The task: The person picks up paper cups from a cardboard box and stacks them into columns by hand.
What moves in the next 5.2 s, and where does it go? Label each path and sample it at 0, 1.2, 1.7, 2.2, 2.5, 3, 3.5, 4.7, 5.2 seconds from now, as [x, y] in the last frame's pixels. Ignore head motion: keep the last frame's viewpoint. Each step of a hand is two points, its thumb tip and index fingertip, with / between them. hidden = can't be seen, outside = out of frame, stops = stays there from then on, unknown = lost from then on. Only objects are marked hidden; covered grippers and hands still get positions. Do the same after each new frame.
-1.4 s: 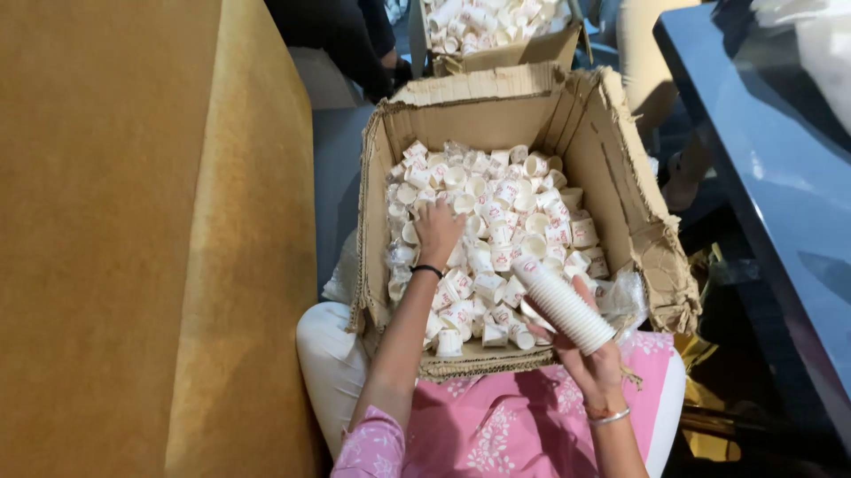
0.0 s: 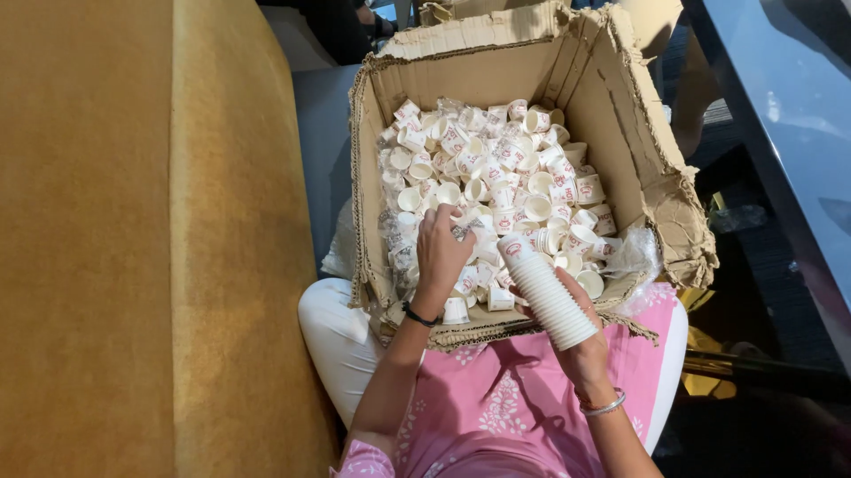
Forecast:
tall stack of white paper cups: [548, 292] [530, 299] [534, 303] [521, 332] [527, 323] [527, 324] [527, 322] [515, 277] [512, 275]
clear printed plastic sleeve: [469, 226] [486, 220] [481, 231] [506, 248] [490, 241] [491, 247] [495, 247] [506, 266] [503, 267]
left hand: [467, 236]/[453, 211] [482, 250]/[482, 231] [489, 276]/[482, 235] [488, 292]/[490, 270] [490, 292]/[481, 270] [477, 292]/[471, 278] [488, 295]/[477, 280] [527, 326]/[524, 325] [515, 298]/[511, 301]
right hand: [571, 306]/[557, 268] [548, 310]/[534, 276] [546, 321]/[531, 288] [527, 364]/[518, 302] [534, 339]/[521, 291] [549, 341]/[536, 280] [526, 345]/[537, 293] [527, 295]/[541, 272] [534, 287]/[541, 273]

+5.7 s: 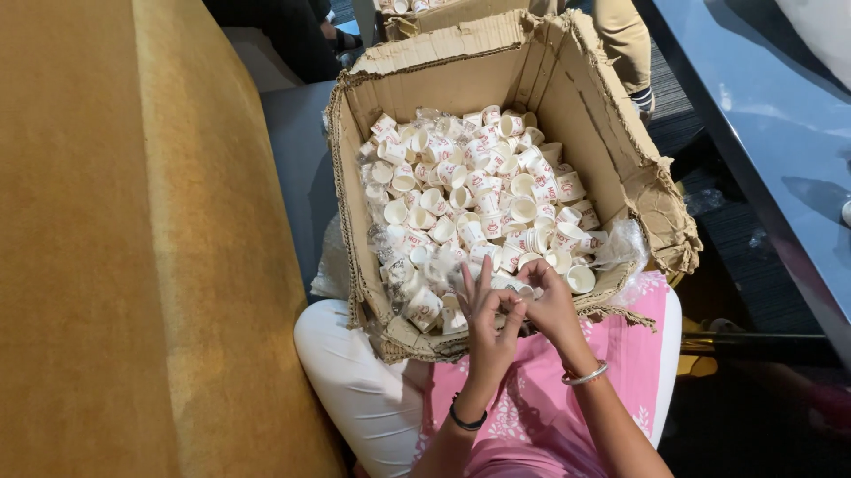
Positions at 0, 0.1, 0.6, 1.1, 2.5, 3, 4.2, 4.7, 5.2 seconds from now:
tall stack of white paper cups: [495, 285] [484, 276] [486, 268] [492, 259] [505, 282] [528, 269] [607, 291] outside outside
clear printed plastic sleeve: [481, 280] [476, 272] [482, 265] [489, 256] [508, 283] [526, 264] [615, 278] outside outside
left hand: [524, 303]/[517, 306] [527, 304]/[519, 307] [495, 287]/[475, 258] [492, 282]/[482, 274] [499, 284]/[501, 256] [531, 301]/[532, 271] [584, 341]/[604, 316] [495, 290]/[482, 263] [476, 318]/[432, 278]
right hand: [511, 296]/[524, 280] [511, 295]/[527, 279] [514, 281]/[515, 278] [520, 279]/[525, 278] [563, 285]/[543, 274] [547, 288]/[558, 276] [598, 335]/[604, 276] outside outside

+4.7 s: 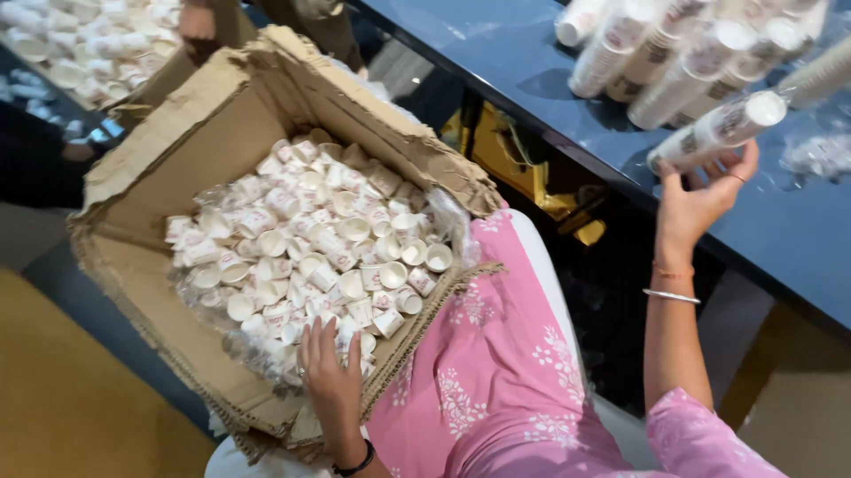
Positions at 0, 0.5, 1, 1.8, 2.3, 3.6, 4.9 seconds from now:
tall stack of white paper cups: [718, 130] [650, 136] hidden hidden hidden hidden hidden
clear printed plastic sleeve: [718, 130] [650, 136] hidden hidden hidden hidden hidden
left hand: [360, 338]/[334, 321] [368, 366]/[305, 356] [373, 387]/[313, 339] [381, 351]/[360, 325] [358, 333]/[345, 323] [380, 340]/[341, 315] [362, 336]/[336, 332]
right hand: [662, 171]/[739, 146] [660, 178]/[671, 173] [369, 402]/[326, 357] [394, 309]/[381, 277] [379, 336]/[355, 319] [380, 335]/[374, 325] [388, 337]/[368, 318]

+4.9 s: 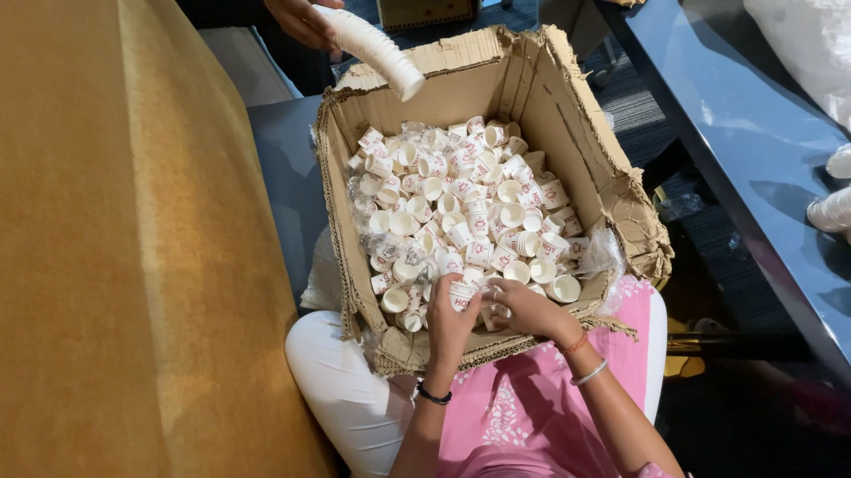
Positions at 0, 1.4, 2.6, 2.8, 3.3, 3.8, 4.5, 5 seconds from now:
short stack of white paper cups: [463, 293] [476, 290] [467, 300] [471, 299] [477, 300] [462, 295] [439, 298] [443, 301]
left hand: [482, 295]/[462, 279] [488, 303]/[459, 271] [488, 302]/[464, 278] [494, 307]/[461, 274] [497, 308]/[471, 268] [478, 295]/[456, 278] [459, 296]/[437, 279] [455, 301]/[436, 279]
right hand: [495, 312]/[486, 286] [503, 286]/[498, 272] [513, 274]/[512, 277] [508, 284]/[508, 281] [502, 291]/[495, 288] [508, 290]/[508, 288] [478, 285]/[482, 268] [482, 275]/[475, 258]

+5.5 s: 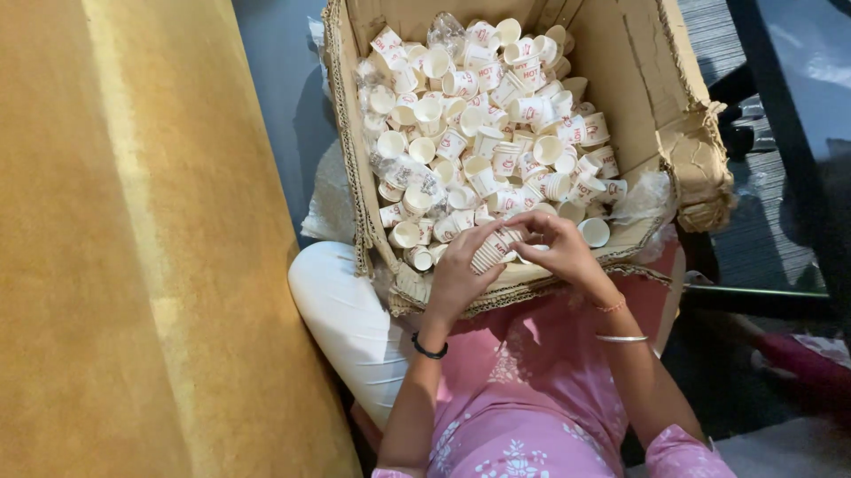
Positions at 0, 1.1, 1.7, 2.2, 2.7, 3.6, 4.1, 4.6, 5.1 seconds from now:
short stack of white paper cups: [493, 248] [492, 254] [494, 256] [496, 251] [446, 240] [449, 240] [500, 254] [497, 256] [498, 249]
few nested white paper cups: hidden hidden hidden hidden hidden [496, 214] [524, 240] [520, 247] [522, 231]
left hand: [504, 268]/[495, 216] [501, 273]/[485, 219] [502, 278]/[489, 216] [503, 277]/[489, 214] [470, 244]/[435, 212] [464, 247]/[434, 212] [498, 278]/[494, 223] [492, 273]/[496, 232] [495, 271]/[495, 229]
right hand: [517, 244]/[509, 226] [525, 245]/[524, 231] [527, 247]/[529, 231] [527, 241]/[521, 232] [477, 257]/[479, 242] [487, 238]/[491, 201] [513, 268]/[515, 226] [524, 261]/[519, 234] [533, 242]/[531, 217]

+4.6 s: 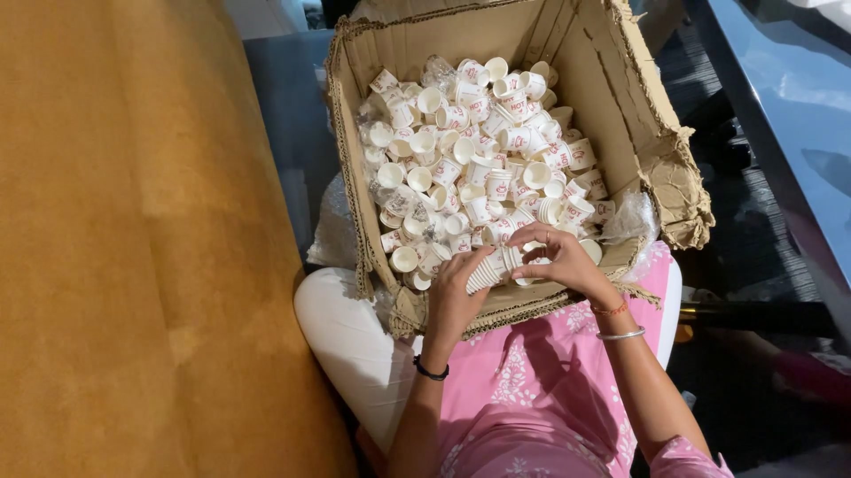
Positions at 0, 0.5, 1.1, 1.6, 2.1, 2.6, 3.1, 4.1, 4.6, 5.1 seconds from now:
short stack of white paper cups: [491, 270] [492, 263] [495, 264] [493, 259] [488, 260] [485, 254] [483, 265] [489, 268] [483, 262] [451, 248]
few nested white paper cups: [512, 260] [513, 245] [510, 247] [504, 240] hidden hidden hidden hidden hidden hidden
nested paper cups with red print: hidden hidden hidden hidden hidden [514, 224] [513, 234] [511, 245] hidden hidden
left hand: [488, 287]/[489, 246] [491, 285]/[488, 244] [494, 284]/[483, 245] [496, 283]/[479, 228] [492, 280]/[484, 233] [493, 277]/[475, 228] [487, 289]/[477, 232] [488, 295]/[482, 246] [485, 285]/[480, 229] [463, 270]/[436, 220]
right hand: [517, 273]/[510, 247] [525, 254]/[521, 232] [524, 255]/[517, 232] [520, 251]/[515, 224] [512, 176]/[505, 163] [530, 235]/[523, 232] [525, 248]/[527, 240] [519, 257]/[526, 254] [513, 246]/[500, 247] [497, 265]/[499, 263]

